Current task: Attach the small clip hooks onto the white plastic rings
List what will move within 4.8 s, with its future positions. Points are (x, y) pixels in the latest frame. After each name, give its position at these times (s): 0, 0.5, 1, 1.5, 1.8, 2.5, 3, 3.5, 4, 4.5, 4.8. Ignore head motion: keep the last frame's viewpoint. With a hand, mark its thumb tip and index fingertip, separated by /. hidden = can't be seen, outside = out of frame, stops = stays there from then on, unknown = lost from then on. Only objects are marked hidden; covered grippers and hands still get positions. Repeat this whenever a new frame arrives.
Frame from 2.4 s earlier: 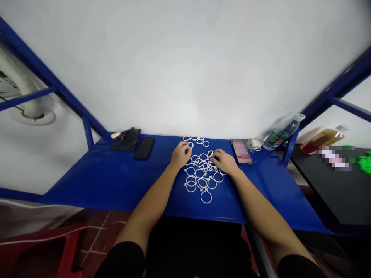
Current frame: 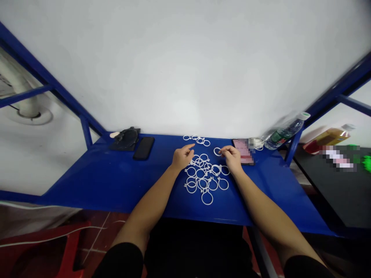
white plastic ring: (187, 137) (187, 137) (185, 140) (183, 143) (178, 142) hidden hidden hidden hidden hidden hidden
left hand: (192, 150)/(195, 145) (188, 146)/(190, 146) (194, 142)/(194, 137) (185, 146)/(184, 147) (180, 146)/(181, 147) (206, 157)/(205, 158) (208, 160)/(207, 159) (200, 155)/(202, 155) (199, 156)/(201, 156) stops
right hand: (223, 150)/(222, 151) (220, 154)/(214, 154) (220, 153)/(213, 153) (220, 154)/(214, 152) (224, 155)/(218, 158) (212, 159)/(210, 149) (215, 155)/(215, 153) (222, 154)/(219, 151) (221, 154)/(217, 151) (220, 157)/(216, 156) (220, 157)/(216, 158)

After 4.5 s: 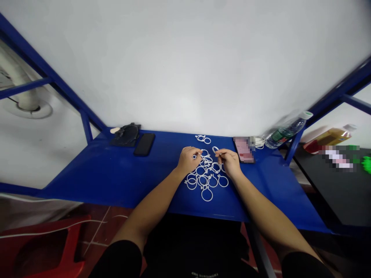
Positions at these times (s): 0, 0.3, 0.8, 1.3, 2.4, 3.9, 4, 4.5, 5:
white plastic ring: (208, 141) (208, 141) (208, 141) (208, 141) (208, 141) (204, 143) (204, 143) (217, 152) (217, 150)
left hand: (198, 154)/(201, 154) (197, 154)/(201, 155) (195, 154)/(200, 158) (192, 152)/(199, 156) (198, 150)/(202, 148) (192, 147)/(192, 142) (195, 149)/(195, 144) (198, 148)/(194, 151) (195, 148)/(197, 144)
right hand: (221, 155)/(216, 153) (220, 155)/(217, 155) (217, 156)/(211, 154) (217, 157)/(209, 156) (212, 149)/(208, 145) (204, 145)/(201, 142) (204, 144)/(202, 143) (216, 150)/(213, 148) (215, 157)/(211, 157)

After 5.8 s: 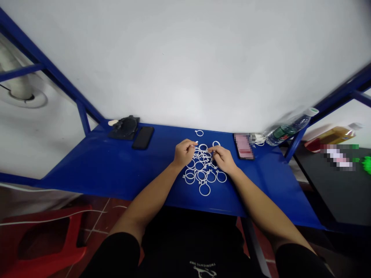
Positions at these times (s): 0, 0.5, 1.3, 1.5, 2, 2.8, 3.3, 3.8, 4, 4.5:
white plastic ring: (200, 133) (200, 133) (200, 133) (200, 133) (200, 133) (200, 133) (200, 133) (191, 132) (198, 135) (205, 146)
left hand: (192, 146)/(197, 146) (190, 146)/(199, 145) (200, 154)/(206, 147) (202, 156)/(207, 148) (203, 154)/(207, 149) (202, 151)/(205, 147) (196, 135)/(199, 131) (193, 135)/(194, 131) (199, 140)/(201, 136) (206, 151)/(205, 151)
right hand: (216, 153)/(207, 151) (218, 150)/(210, 146) (215, 151)/(211, 147) (212, 151)/(209, 146) (209, 154)/(206, 149) (207, 154)/(206, 150) (209, 154)/(206, 154) (208, 154)/(206, 154) (208, 154)/(206, 151) (207, 158)/(206, 150)

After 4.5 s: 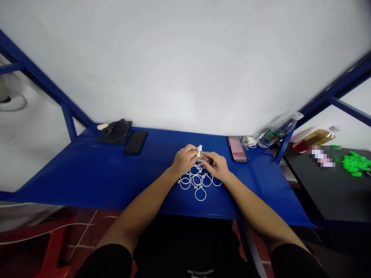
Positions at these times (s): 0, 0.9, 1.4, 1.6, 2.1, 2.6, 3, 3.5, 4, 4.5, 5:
white plastic ring: (199, 150) (203, 158) (205, 160) (206, 160) (203, 157) hidden hidden hidden hidden hidden hidden
right hand: (202, 161)/(201, 153) (205, 160)/(202, 157) (209, 161)/(203, 158) (210, 158)/(206, 160) (206, 156)/(204, 156) (205, 154)/(205, 146) (198, 164)/(196, 152) (197, 165)/(195, 153) unknown

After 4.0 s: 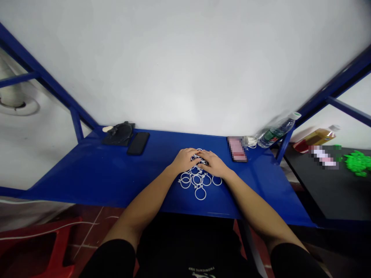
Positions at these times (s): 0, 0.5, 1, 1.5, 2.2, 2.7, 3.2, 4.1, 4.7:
left hand: (198, 159)/(200, 152) (198, 158)/(200, 155) (199, 157)/(200, 156) (199, 157)/(200, 156) (200, 160)/(201, 159) (200, 162)/(200, 161) (199, 162)/(199, 163) (201, 160)/(202, 160) (200, 157)/(199, 159)

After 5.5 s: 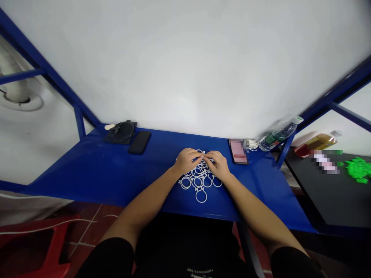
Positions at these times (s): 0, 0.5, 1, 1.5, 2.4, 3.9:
white plastic ring: (203, 154) (203, 155) (203, 157) (203, 157) (205, 155) (187, 139)
left hand: (202, 156)/(203, 156) (203, 156)/(204, 156) (203, 157)/(204, 158) (203, 156)/(203, 158) (204, 160)/(200, 162) (191, 149)/(191, 145)

